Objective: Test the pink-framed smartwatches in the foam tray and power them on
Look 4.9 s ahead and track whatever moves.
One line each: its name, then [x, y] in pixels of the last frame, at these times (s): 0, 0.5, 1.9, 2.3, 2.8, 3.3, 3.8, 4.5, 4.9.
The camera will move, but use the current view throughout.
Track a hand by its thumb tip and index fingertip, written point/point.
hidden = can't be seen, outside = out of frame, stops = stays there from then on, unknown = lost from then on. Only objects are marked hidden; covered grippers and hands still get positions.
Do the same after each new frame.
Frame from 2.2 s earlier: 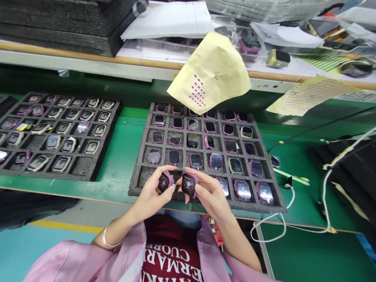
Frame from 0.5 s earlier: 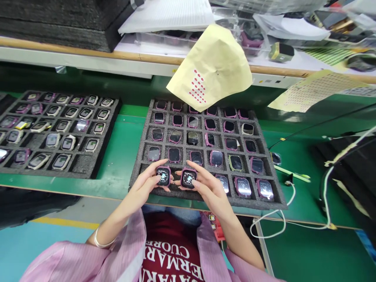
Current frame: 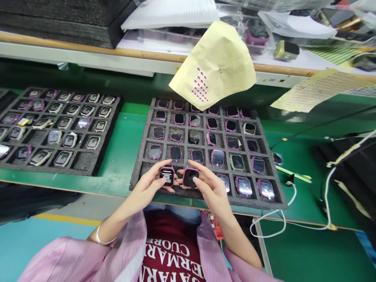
pink-framed smartwatch: [167, 175] [166, 177] [153, 176] stops
pink-framed smartwatch: [191, 178] [188, 178] [236, 191] [234, 191] [225, 186] [222, 186] [220, 187] [222, 191] [219, 189]
black smartwatch: hidden hidden [203, 177] [199, 179] [190, 179] [192, 182] [190, 182] [191, 189] [190, 185]
left hand: [167, 176]/[172, 160] [172, 182]/[172, 161] [205, 183]/[202, 172] [206, 179]/[206, 172] [201, 185]/[200, 166] [200, 186]/[202, 169] [198, 187]/[202, 172] [198, 191]/[203, 178] [197, 189]/[201, 176]
right hand: [194, 177]/[189, 161] [196, 181]/[191, 159] [244, 194]/[236, 176] [241, 195]/[235, 175] [231, 191]/[225, 173] [228, 190]/[223, 173] [224, 192]/[219, 174] [226, 197]/[220, 178] [222, 196]/[217, 177]

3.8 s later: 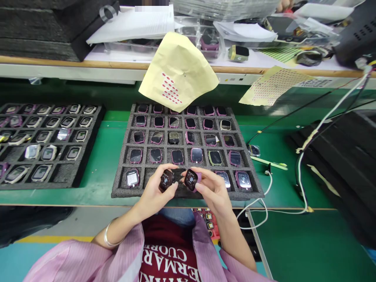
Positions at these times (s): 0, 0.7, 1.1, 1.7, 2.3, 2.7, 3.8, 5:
pink-framed smartwatch: [192, 180] [192, 183] [190, 182] [192, 188] [192, 177] [192, 180] [187, 188] [186, 188]
black smartwatch: [166, 179] [167, 185] [166, 182] [165, 189] [164, 178] [165, 178] [162, 184] [161, 186]
left hand: [174, 183]/[177, 169] [174, 187]/[178, 174] [173, 185]/[176, 172] [172, 191]/[177, 179] [163, 178]/[169, 162] [164, 179]/[170, 162] [171, 188]/[172, 174] [170, 189]/[171, 178]
right hand: [194, 184]/[191, 168] [195, 189]/[191, 171] [193, 188]/[189, 171] [196, 195]/[191, 176] [196, 179]/[192, 160] [194, 180]/[191, 162] [190, 196]/[187, 178] [188, 197]/[186, 179]

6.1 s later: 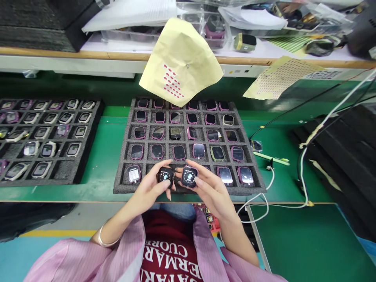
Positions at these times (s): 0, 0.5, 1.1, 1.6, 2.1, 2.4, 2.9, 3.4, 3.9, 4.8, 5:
pink-framed smartwatch: [189, 176] [191, 176] [191, 179] [187, 177] [181, 175] stops
pink-framed smartwatch: [204, 171] [204, 171] [204, 171] [204, 171] [201, 174] [200, 176] [202, 175] [196, 186] [193, 184] [194, 183] [192, 181]
left hand: [170, 179]/[171, 161] [166, 178]/[172, 160] [170, 180]/[175, 161] [168, 178]/[172, 162] [167, 179]/[170, 160] [171, 185]/[170, 159] [172, 179]/[170, 159] [172, 179]/[170, 160] [172, 183]/[171, 171] stops
right hand: [194, 178]/[188, 159] [194, 177]/[190, 158] [193, 176]/[189, 160] [184, 185]/[182, 160] [197, 176]/[194, 166] [197, 175]/[200, 162] [199, 169]/[196, 159] [199, 188]/[190, 169] [197, 186]/[189, 168] [197, 188]/[189, 167] [195, 185]/[188, 165]

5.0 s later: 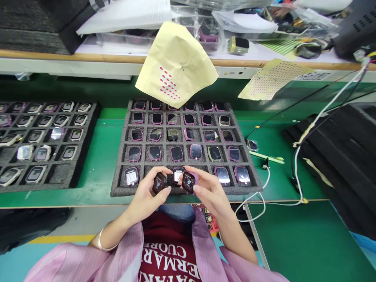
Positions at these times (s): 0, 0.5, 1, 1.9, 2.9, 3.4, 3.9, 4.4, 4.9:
pink-framed smartwatch: [189, 182] [191, 181] [190, 178] [193, 179] [203, 174] stops
pink-framed smartwatch: [222, 175] [222, 175] [222, 175] [222, 175] [222, 177] [212, 176] [198, 188] [195, 186] [196, 190]
left hand: [169, 187]/[169, 173] [169, 186]/[171, 172] [168, 183]/[168, 161] [166, 183]/[171, 162] [175, 185]/[172, 165] [171, 186]/[173, 171] [174, 188]/[175, 170] [171, 187]/[174, 171] [169, 193]/[174, 177]
right hand: [192, 186]/[185, 166] [194, 189]/[188, 168] [195, 181]/[188, 161] [194, 177]/[190, 160] [218, 175]/[219, 165] [218, 177]/[211, 156] [203, 192]/[195, 172] [197, 190]/[192, 171] [199, 194]/[192, 173]

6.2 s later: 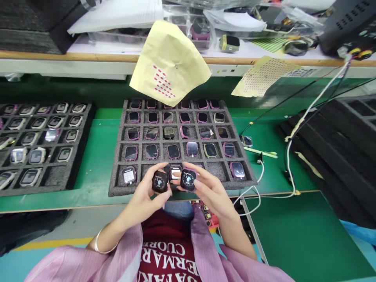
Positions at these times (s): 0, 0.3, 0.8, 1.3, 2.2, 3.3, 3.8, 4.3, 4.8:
left hand: [168, 188]/[166, 164] [160, 180]/[166, 160] [163, 184]/[169, 162] [170, 185]/[169, 171] [167, 189]/[170, 175] [166, 186]/[169, 170] [164, 189]/[168, 173] [161, 178]/[166, 161] [164, 181]/[169, 163]
right hand: [193, 181]/[184, 164] [197, 174]/[188, 160] [193, 178]/[189, 160] [190, 185]/[186, 162] [190, 196]/[187, 176] [190, 193]/[187, 175] [192, 198]/[190, 179] [193, 179]/[189, 159] [191, 178]/[188, 160]

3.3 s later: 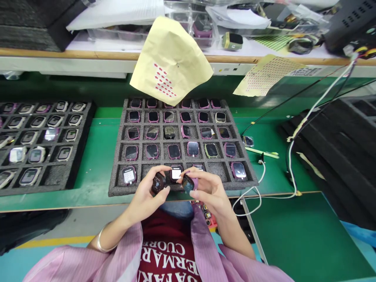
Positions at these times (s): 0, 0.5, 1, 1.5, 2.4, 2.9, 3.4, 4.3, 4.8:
black smartwatch: [159, 183] [156, 186] [162, 176] [165, 178] [164, 178] [162, 178] [163, 179] [161, 180] [161, 182]
pink-framed smartwatch: [189, 184] [190, 188] [191, 177] [191, 180] [199, 183] [220, 168] [221, 173] stops
pink-framed smartwatch: [239, 170] [239, 170] [239, 170] [239, 170] [239, 170] [239, 170] [241, 172] [191, 175] [191, 180]
left hand: [166, 187]/[169, 171] [165, 189]/[169, 173] [162, 178]/[167, 161] [164, 181]/[170, 163] [169, 178]/[172, 165] [169, 186]/[170, 163] [170, 184]/[170, 163] stops
right hand: [190, 194]/[188, 175] [193, 199]/[191, 179] [193, 180]/[190, 159] [192, 178]/[188, 160] [197, 194]/[196, 165] [215, 173]/[217, 157] [236, 168]/[234, 162] [197, 176]/[188, 158] [195, 184]/[187, 169]

